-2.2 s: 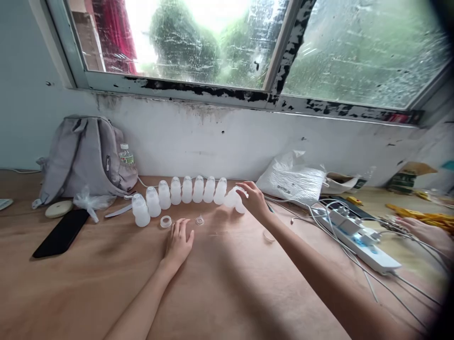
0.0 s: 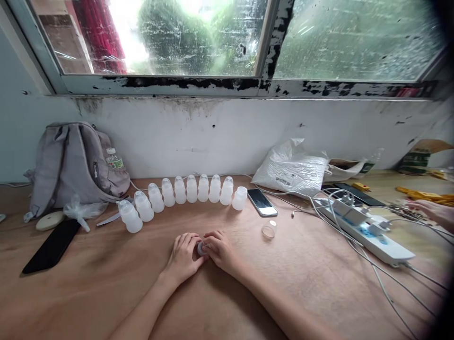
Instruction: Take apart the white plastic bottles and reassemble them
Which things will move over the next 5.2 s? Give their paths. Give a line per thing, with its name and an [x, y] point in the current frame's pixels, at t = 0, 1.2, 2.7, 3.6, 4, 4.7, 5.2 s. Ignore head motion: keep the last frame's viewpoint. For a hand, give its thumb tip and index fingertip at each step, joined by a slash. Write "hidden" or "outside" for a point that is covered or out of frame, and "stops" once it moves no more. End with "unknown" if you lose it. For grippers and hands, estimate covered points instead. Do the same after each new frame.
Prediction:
white plastic bottle body: [240, 198] [240, 198] [240, 198] [223, 216] [213, 225] [216, 238] [215, 239]
white screw collar ring: [201, 248] [208, 243] [208, 253] [198, 239] [197, 234] stops
clear silicone nipple: hidden hidden [208, 251] [199, 238] [195, 238] [187, 237] hidden
left hand: [203, 254]/[204, 243] [205, 247]/[207, 243] [206, 248]/[207, 251] [190, 232]/[199, 233] [193, 234]/[190, 225] [195, 236]/[192, 236] [192, 233]/[188, 222]
right hand: [205, 247]/[203, 247] [207, 246]/[209, 244] [210, 246]/[213, 253] unknown

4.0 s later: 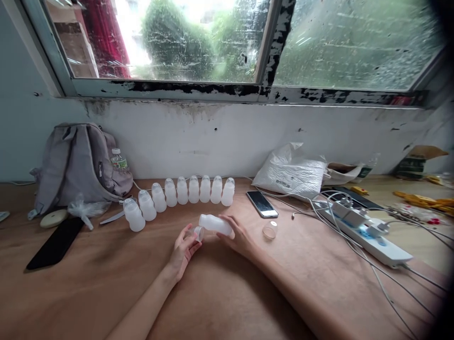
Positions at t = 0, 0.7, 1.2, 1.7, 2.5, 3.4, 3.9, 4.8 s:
white plastic bottle body: [216, 225] [220, 234] [219, 236] [218, 239] [221, 236] [223, 242] [213, 234] [196, 249]
white screw collar ring: [199, 233] [199, 236] [200, 234] [199, 240] [203, 238] [205, 242] [196, 226] [200, 227]
clear silicone nipple: [198, 237] [191, 235] hidden hidden hidden [197, 242] [188, 222] [202, 218]
clear dome bottle cap: [270, 231] [270, 231] [270, 231] [270, 231] [270, 231] [270, 231] [270, 231] [250, 231]
left hand: [196, 233]/[193, 224] [198, 234]/[195, 234] [196, 231]/[191, 221] [197, 232]/[198, 238] [198, 234]/[201, 231] [208, 247]/[206, 238] [201, 236]/[197, 224] [199, 235]/[204, 237]
right hand: [222, 232]/[222, 216] [225, 243]/[223, 228] [223, 236]/[222, 235] [223, 236]/[221, 237] [226, 234]/[224, 235] [227, 229]/[223, 240] [220, 236]/[218, 232] [258, 215]/[257, 214]

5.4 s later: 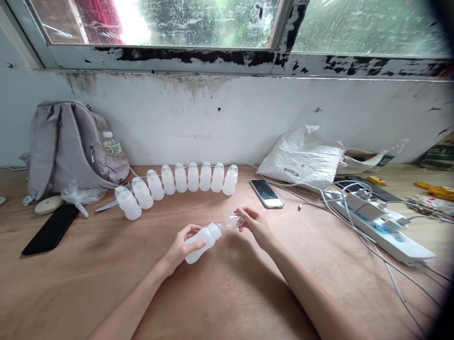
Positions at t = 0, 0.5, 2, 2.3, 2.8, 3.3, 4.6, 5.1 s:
white plastic bottle body: [199, 245] [196, 246] [203, 256] [200, 240] [201, 234] [236, 201] [243, 187] [243, 187]
white screw collar ring: [214, 231] [215, 238] [222, 248] [217, 233] [204, 217] [239, 191] [246, 177] [246, 177]
clear silicone nipple: [221, 227] [224, 237] hidden hidden hidden hidden hidden hidden
clear dome bottle cap: [235, 222] [227, 235] hidden [227, 231] [205, 209] [241, 187] [248, 173] [248, 173]
left hand: [206, 241]/[205, 231] [193, 226]/[199, 237] [188, 229]/[201, 248] [189, 220]/[198, 233] [196, 229]/[196, 222] [197, 234]/[196, 220] [203, 242]/[207, 228] [204, 233]/[207, 221]
right hand: [238, 210]/[235, 215] [228, 222]/[229, 232] [224, 234]/[222, 246] [228, 218]/[219, 224] [207, 240]/[204, 227] [232, 207]/[237, 196] [251, 198]/[248, 196] [220, 214]/[215, 210]

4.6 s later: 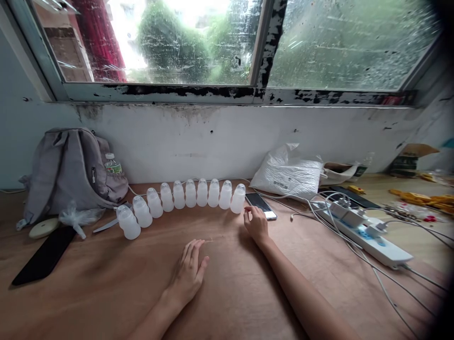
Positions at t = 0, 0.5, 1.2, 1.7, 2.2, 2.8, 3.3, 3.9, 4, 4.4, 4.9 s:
white plastic bottle body: [238, 201] [238, 201] [239, 201] [242, 201] [212, 230] [215, 233] [213, 233] [216, 227] [220, 222] stops
white screw collar ring: [240, 192] [240, 192] [241, 193] [242, 191] [197, 232] [202, 237] [199, 235] [202, 229] [207, 220] stops
clear dome bottle cap: [241, 188] [241, 188] [241, 188] [243, 187] [191, 231] [195, 241] [193, 236] [192, 230] [185, 224] [181, 225] [177, 224]
left hand: [204, 258]/[206, 243] [204, 249]/[206, 236] [202, 237]/[205, 234] [201, 237]/[205, 228] [193, 227]/[194, 219] [205, 245]/[198, 239] [199, 232]/[189, 245] [197, 229]/[195, 224] [191, 224]/[187, 218] [185, 223]/[184, 217] [180, 222]/[178, 219]
right hand: [246, 212]/[244, 210] [219, 229]/[214, 225] [237, 210]/[245, 203] [237, 206]/[246, 201] [215, 225]/[213, 222] [221, 219]/[220, 227] [222, 222]/[219, 226] [223, 214]/[220, 221] [227, 212]/[223, 218] stops

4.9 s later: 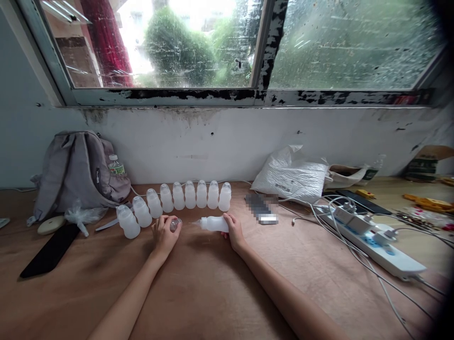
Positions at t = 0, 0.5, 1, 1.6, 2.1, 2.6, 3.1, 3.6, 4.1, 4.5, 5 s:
white plastic bottle body: [217, 224] [216, 224] [215, 228] [211, 228] [214, 234] [217, 234] [237, 195] [243, 203] [242, 203] [240, 202] [238, 201]
white screw collar ring: [204, 223] [203, 224] hidden hidden hidden [202, 239] [202, 238] [202, 237] [202, 232] [203, 232] [204, 227]
left hand: [178, 223]/[176, 219] [178, 228]/[180, 216] [206, 234]/[205, 229] [204, 249]/[201, 247] [207, 252]/[201, 252] [212, 251]/[204, 252] [211, 251]/[200, 249] [209, 250]/[205, 247] [203, 240]/[207, 235] [203, 241]/[205, 234] [203, 230]/[204, 232]
right hand: [224, 214]/[222, 220] [223, 215]/[220, 220] [219, 219]/[218, 223] [214, 216]/[214, 225] [217, 219]/[214, 224] [222, 240]/[217, 233] [242, 207]/[239, 196] [235, 207]/[245, 201] [239, 212]/[243, 207] [236, 212]/[243, 202] [235, 210]/[245, 198]

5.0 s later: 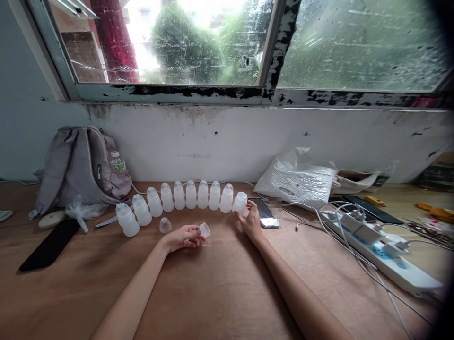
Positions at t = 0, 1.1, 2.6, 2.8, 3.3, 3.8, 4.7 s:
white baby bottle with clear cap: [227, 198] [227, 198] [227, 198] [226, 198] [207, 211] [196, 216] [192, 225]
white screw collar ring: [204, 230] [207, 233] [230, 223] stops
left hand: [203, 232]/[203, 233] [206, 229]/[205, 233] [200, 229]/[202, 222] [199, 227]/[199, 219] [210, 222]/[202, 198] [197, 206]/[195, 200] [182, 202]/[186, 216]
right hand: [237, 212]/[248, 201] [205, 238]/[201, 229] [229, 203]/[231, 188] [227, 195]/[231, 185] [208, 206]/[218, 192] [199, 235]/[200, 221] [197, 245]/[199, 231]

